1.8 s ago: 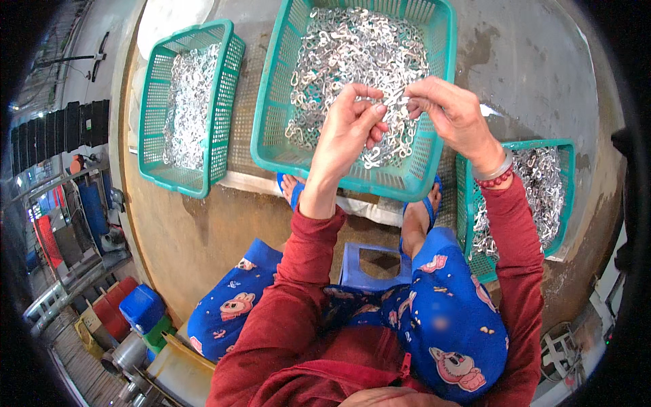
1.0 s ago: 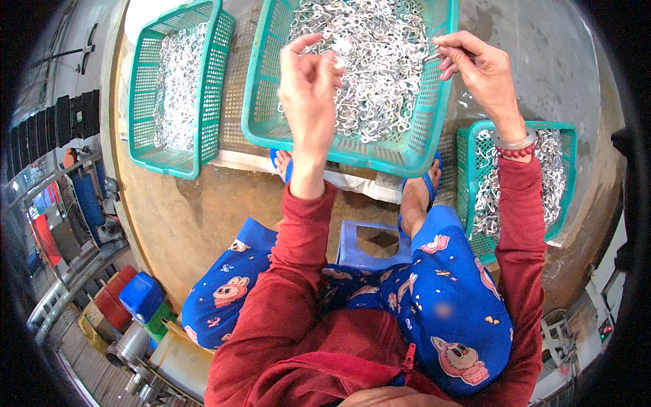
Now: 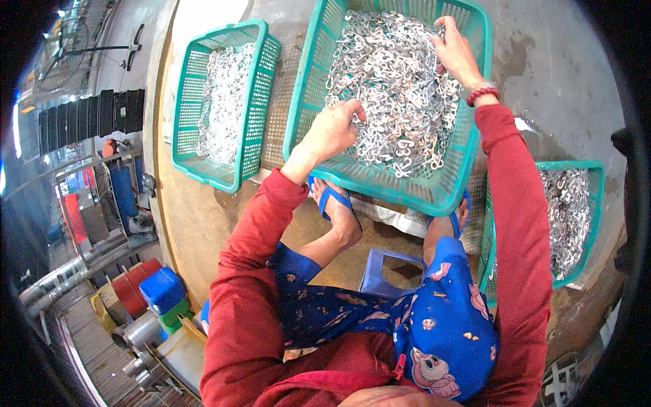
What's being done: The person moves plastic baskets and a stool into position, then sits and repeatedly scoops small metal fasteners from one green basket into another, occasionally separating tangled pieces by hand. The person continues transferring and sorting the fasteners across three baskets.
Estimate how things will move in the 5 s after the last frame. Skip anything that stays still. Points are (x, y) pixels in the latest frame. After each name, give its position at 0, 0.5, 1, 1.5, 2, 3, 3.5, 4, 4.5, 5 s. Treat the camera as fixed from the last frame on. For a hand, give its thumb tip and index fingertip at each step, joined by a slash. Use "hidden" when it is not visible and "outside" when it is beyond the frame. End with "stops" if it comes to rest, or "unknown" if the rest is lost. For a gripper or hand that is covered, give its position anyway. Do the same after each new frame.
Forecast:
left hand: (355, 132)/(360, 120) (341, 77)/(338, 71) (349, 62)/(345, 68) (411, 80)/(407, 43) (356, 12)/(346, 21) (392, 39)/(384, 25) (340, 0)/(347, 2) (393, 124)/(393, 99) (382, 91)/(388, 79) (328, 64)/(332, 54)
right hand: (433, 39)/(438, 26) (458, 23)/(454, 5) (425, 82)/(421, 44) (426, 17)/(433, 19) (437, 30)/(433, 10) (416, 92)/(414, 72) (456, 172)/(458, 148) (457, 165)/(482, 137) (433, 123)/(428, 116) (446, 38)/(445, 11)

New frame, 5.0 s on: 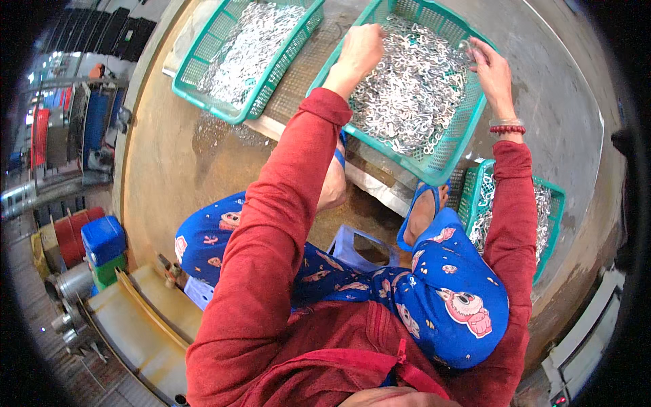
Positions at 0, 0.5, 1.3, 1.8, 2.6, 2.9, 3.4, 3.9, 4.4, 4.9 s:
bunch of tangled metal hooks: hidden hidden hidden hidden (593, 273) (597, 196) (449, 22) (451, 10) (459, 60) (488, 48)
left hand: (379, 38)/(383, 33) (396, 98)/(395, 90) (416, 57)/(441, 39) (377, 54)/(435, 45) (428, 101)/(478, 95) (562, 99)/(552, 116) outside/(439, 3) outside (397, 32)/(397, 23) (413, 25)/(414, 19)
right hand: (470, 54)/(474, 38) (531, 217)/(545, 215) (448, 256)/(463, 227) (487, 218)/(489, 201) (606, 259)/(612, 244) unknown

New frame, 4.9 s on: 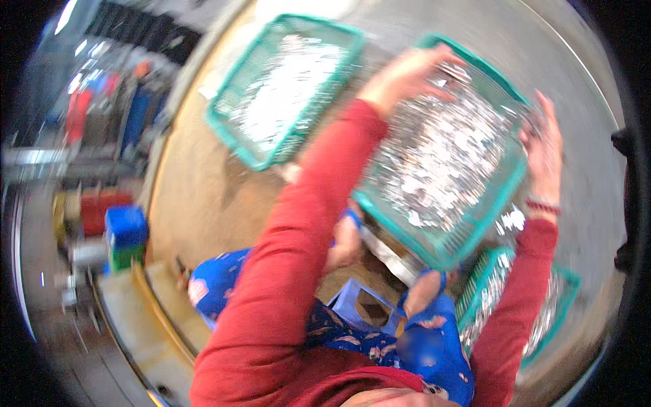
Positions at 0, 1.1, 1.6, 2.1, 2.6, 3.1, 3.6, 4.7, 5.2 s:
green plastic basket of bright metal hooks: (285, 90) (285, 90) (285, 90) (285, 90) (292, 88) (295, 90) (229, 78) (464, 151) (464, 144)
left hand: (452, 90)/(455, 80) (459, 85)/(466, 78) (350, 81)/(364, 58) (237, 144)/(221, 134) (253, 152)/(256, 149) (253, 159)/(256, 149) (183, 194)/(189, 177) (321, 89)/(316, 75) (296, 127)/(320, 55)
right hand: (541, 111)/(529, 99) (500, 89)/(499, 68) (451, 139)/(464, 116) (492, 104)/(496, 99) (450, 146)/(458, 112) (465, 107)/(471, 98) (591, 257)/(599, 244) (486, 273)/(519, 263) (458, 304)/(482, 290)

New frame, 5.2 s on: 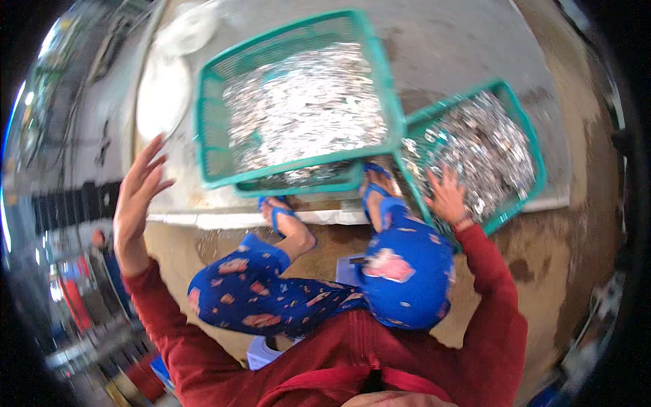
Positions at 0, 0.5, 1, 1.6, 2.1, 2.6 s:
bunch of tangled metal hooks: hidden hidden (444, 177) (472, 73) (280, 40) (274, 52)
left hand: (159, 168)/(158, 139) (213, 166)/(213, 139) (227, 179)/(236, 150) (404, 51)/(429, 70) (270, 50)/(275, 40) (252, 45)/(255, 39)
right hand: (423, 199)/(428, 172) (427, 167)/(420, 151) (443, 171)/(443, 167) (471, 19)/(458, 22) (281, 0)/(267, 19) (268, 22)/(262, 35)

